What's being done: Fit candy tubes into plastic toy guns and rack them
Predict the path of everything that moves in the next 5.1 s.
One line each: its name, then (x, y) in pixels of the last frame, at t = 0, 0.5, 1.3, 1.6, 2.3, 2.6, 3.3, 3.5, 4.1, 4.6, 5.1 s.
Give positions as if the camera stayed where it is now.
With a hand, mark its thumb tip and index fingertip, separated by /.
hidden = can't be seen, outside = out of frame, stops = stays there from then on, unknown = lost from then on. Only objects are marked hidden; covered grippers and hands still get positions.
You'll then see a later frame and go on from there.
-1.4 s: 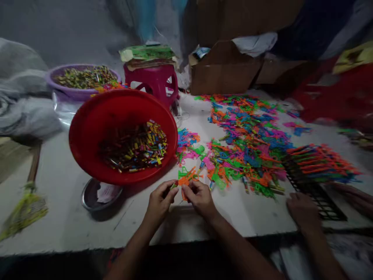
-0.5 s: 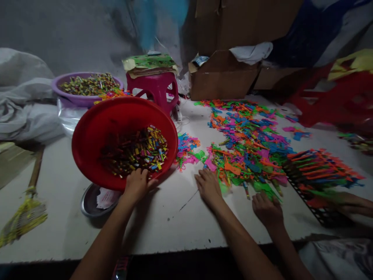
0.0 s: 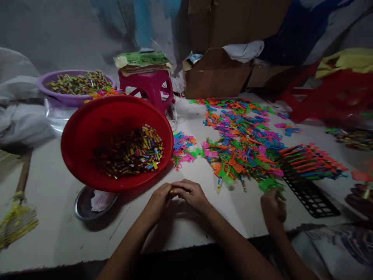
green toy gun: (197, 153) (197, 153) (190, 170) (188, 175) (185, 190) hidden hidden hidden hidden hidden hidden
pink toy gun: hidden hidden (184, 164) (184, 164) (184, 164) (184, 164) (180, 175) (174, 178) (182, 179) (184, 177) hidden
handful of candy tubes: (172, 191) (169, 197) (171, 183) (172, 188) (177, 194) (164, 185) (167, 184) (169, 181) (172, 183) (178, 188) hidden
left hand: (175, 192)/(178, 192) (170, 185)/(176, 190) (180, 182)/(180, 179) (180, 188)/(180, 184) (180, 194)/(186, 186) (171, 185)/(172, 185) (171, 183)/(171, 180) (174, 181)/(173, 177) (174, 186)/(175, 179) (180, 190)/(182, 182) (163, 162)/(154, 162)
right hand: (175, 191)/(171, 185) (177, 190)/(175, 186) (190, 164)/(191, 168) (182, 176)/(184, 179) (186, 178)/(184, 186) (224, 157)/(228, 155) (185, 173)/(183, 172) (179, 180)/(177, 172) (178, 179)/(181, 185) (183, 178)/(184, 184) (187, 185)/(186, 175)

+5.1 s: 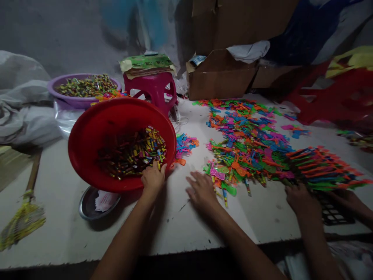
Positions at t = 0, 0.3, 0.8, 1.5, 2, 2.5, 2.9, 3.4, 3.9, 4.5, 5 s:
handful of candy tubes: hidden hidden (160, 184) (163, 195) (169, 198) (180, 214) (168, 195) (168, 189) (167, 193) (160, 192) (168, 193)
pink toy gun: hidden hidden hidden (183, 179) (183, 179) (183, 179) (183, 179) (183, 179) (183, 179) (183, 179) (195, 185)
left hand: (165, 163)/(156, 164) (151, 170)/(152, 169) (158, 188)/(156, 187) (170, 198)/(168, 189) (178, 203)/(180, 198) (192, 230)/(192, 223) (174, 196)/(176, 194) (180, 189)/(178, 188) (180, 190)/(180, 186) (174, 190)/(174, 190) (180, 194)/(177, 187)
right hand: (190, 187)/(189, 177) (205, 164)/(204, 160) (185, 166)/(183, 159) (180, 192)/(180, 195) (185, 184)/(185, 191) (172, 206)/(173, 204) (176, 209)/(174, 204) (186, 189)/(187, 185) (182, 186)/(181, 188) (176, 205)/(171, 192) (189, 182)/(191, 188)

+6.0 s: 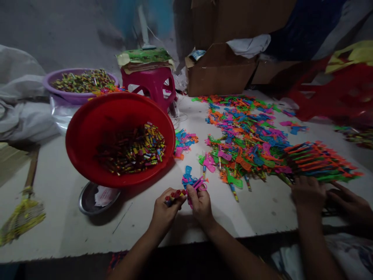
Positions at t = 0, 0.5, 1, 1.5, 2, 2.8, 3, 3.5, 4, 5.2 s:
handful of candy tubes: (174, 198) (160, 187) (164, 185) (163, 191) (176, 196) (172, 191) (175, 198) (164, 184) (154, 182) (149, 189)
pink toy gun: (196, 187) (211, 162) hidden hidden hidden hidden hidden hidden hidden hidden
blue toy gun: (188, 175) (188, 175) (177, 186) (173, 187) (183, 186) (193, 189) (194, 189) (227, 166) hidden hidden
pink toy gun: hidden hidden hidden hidden hidden hidden hidden hidden (178, 162) (171, 181)
blue toy gun: hidden hidden hidden hidden hidden hidden hidden hidden (185, 159) (174, 189)
left hand: (186, 196)/(186, 200) (169, 183)/(168, 181) (173, 183)/(171, 177) (175, 188)/(172, 191) (181, 194)/(180, 185) (181, 192)/(181, 187) (186, 197)/(188, 191) (170, 182)/(169, 179) (160, 181)/(161, 179) (157, 185)/(155, 180)
right hand: (186, 186)/(187, 196) (211, 166)/(218, 160) (187, 185)/(186, 193) (200, 182)/(190, 178) (186, 178)/(181, 175) (187, 178)/(188, 176) (186, 179)/(186, 179) (194, 150)/(194, 144) (189, 173)/(186, 172) (181, 185)/(176, 183)

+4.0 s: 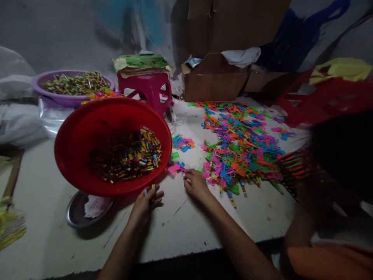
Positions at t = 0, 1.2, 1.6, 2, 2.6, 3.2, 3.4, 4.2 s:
handful of candy tubes: (150, 190) (145, 198) (145, 195) (161, 199) (166, 198) (171, 203) hidden hidden
pink toy gun: (174, 168) (168, 188) (162, 196) (181, 179) (183, 188) (208, 173) (211, 173) (226, 173)
blue toy gun: (181, 165) (170, 196) (168, 201) (176, 182) (177, 180) (202, 170) hidden hidden
green toy gun: (174, 157) (174, 157) (174, 157) (174, 157) (174, 157) (174, 157) (174, 157) (185, 183)
left hand: (157, 189)/(157, 186) (153, 193)/(151, 188) (153, 191)/(150, 185) (168, 196)/(167, 189) (173, 196)/(172, 191) (179, 198)/(178, 191) (167, 194)/(165, 188) (175, 193)/(176, 185)
right hand: (186, 179)/(183, 178) (177, 192)/(172, 190) (172, 200)/(164, 189) (178, 182)/(180, 182) (179, 184)/(180, 187) (204, 172)/(206, 170) (205, 160)/(207, 152) (185, 188)/(188, 194)

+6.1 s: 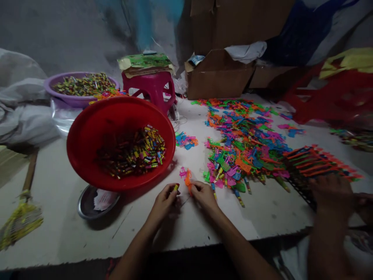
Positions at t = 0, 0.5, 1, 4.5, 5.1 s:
handful of candy tubes: (175, 188) (176, 190) (184, 193) hidden hidden
heap of colourful toy guns: hidden hidden hidden (194, 160) (194, 173)
left hand: (179, 189)/(179, 186) (181, 191)/(181, 187) (187, 199)/(189, 189) unknown
right hand: (192, 185)/(186, 187) (184, 186)/(188, 194) (188, 184)/(188, 190) (194, 131)/(195, 127) (223, 196)/(222, 181)

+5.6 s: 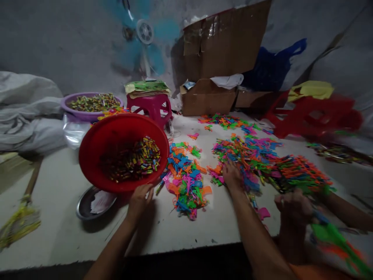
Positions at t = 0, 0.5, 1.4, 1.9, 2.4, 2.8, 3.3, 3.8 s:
heap of colourful toy guns: (185, 179) (178, 173) (181, 175) (179, 175) (181, 162) stops
handful of candy tubes: hidden hidden hidden hidden (136, 168) (163, 204) (160, 208) (157, 207)
left hand: (153, 187)/(154, 183) (153, 199)/(151, 192) (145, 182)/(148, 176) (143, 167)/(146, 165) (141, 180)/(142, 175) (162, 213)/(162, 208) (161, 218)/(156, 199) (158, 215)/(160, 219)
right hand: (221, 166)/(219, 162) (175, 200)/(177, 184) (201, 187)/(203, 184) (186, 203)/(188, 188) (187, 192)/(187, 184) (184, 183)/(183, 180) (206, 188)/(204, 181) (156, 208)/(157, 201)

